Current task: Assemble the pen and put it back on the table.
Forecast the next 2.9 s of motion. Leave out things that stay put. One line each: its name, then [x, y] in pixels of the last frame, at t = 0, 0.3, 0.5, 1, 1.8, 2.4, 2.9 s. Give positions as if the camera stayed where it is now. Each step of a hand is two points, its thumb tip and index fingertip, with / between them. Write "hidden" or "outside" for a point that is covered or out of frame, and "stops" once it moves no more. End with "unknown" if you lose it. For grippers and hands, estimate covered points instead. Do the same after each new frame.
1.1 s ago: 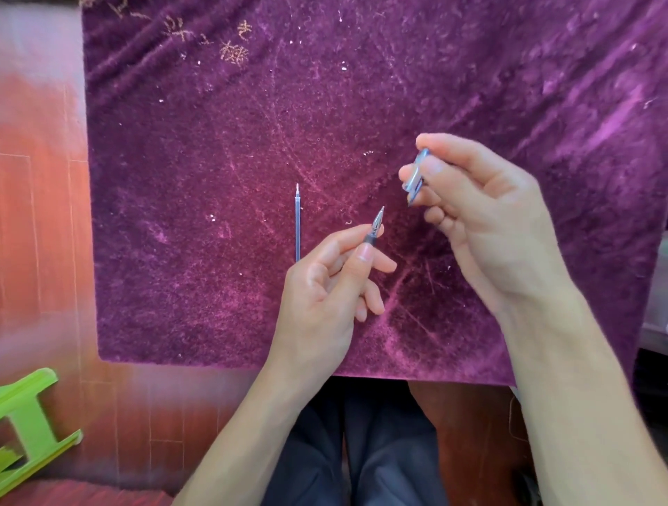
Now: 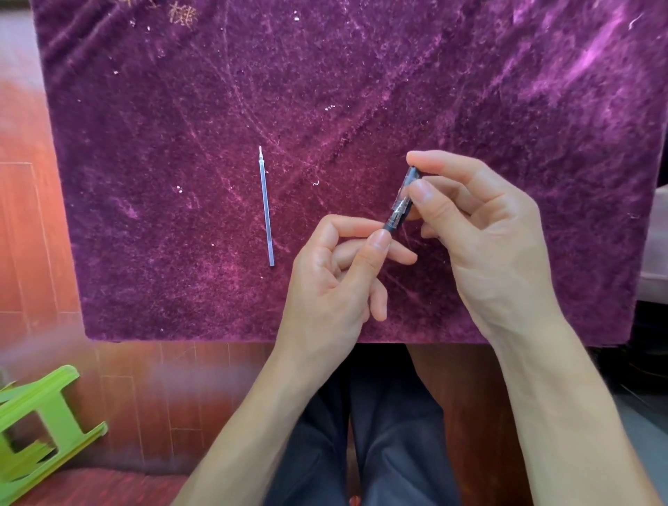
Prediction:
clear pen barrel with black grip: [373, 254] [377, 256] [377, 258] [379, 259] [388, 281] [389, 223] [396, 221]
clear and black pen cap: [406, 192] [404, 200] [401, 200] [399, 205] [400, 215] [390, 162] [398, 160]
thin blue pen refill: [266, 208] [266, 208] [266, 208] [266, 208] [266, 208] [267, 202] [298, 205]
left hand: [376, 233]/[384, 235] [376, 230]/[382, 240] [374, 227]/[381, 241] [376, 230]/[384, 245] [378, 251]/[388, 263] [272, 200]/[253, 189] [295, 210]/[282, 193]
right hand: [418, 191]/[414, 165] [410, 198]/[410, 172] [406, 197]/[407, 174] [404, 203]/[404, 183] [397, 242]/[397, 239] [385, 173]/[394, 172] [396, 171]/[408, 159]

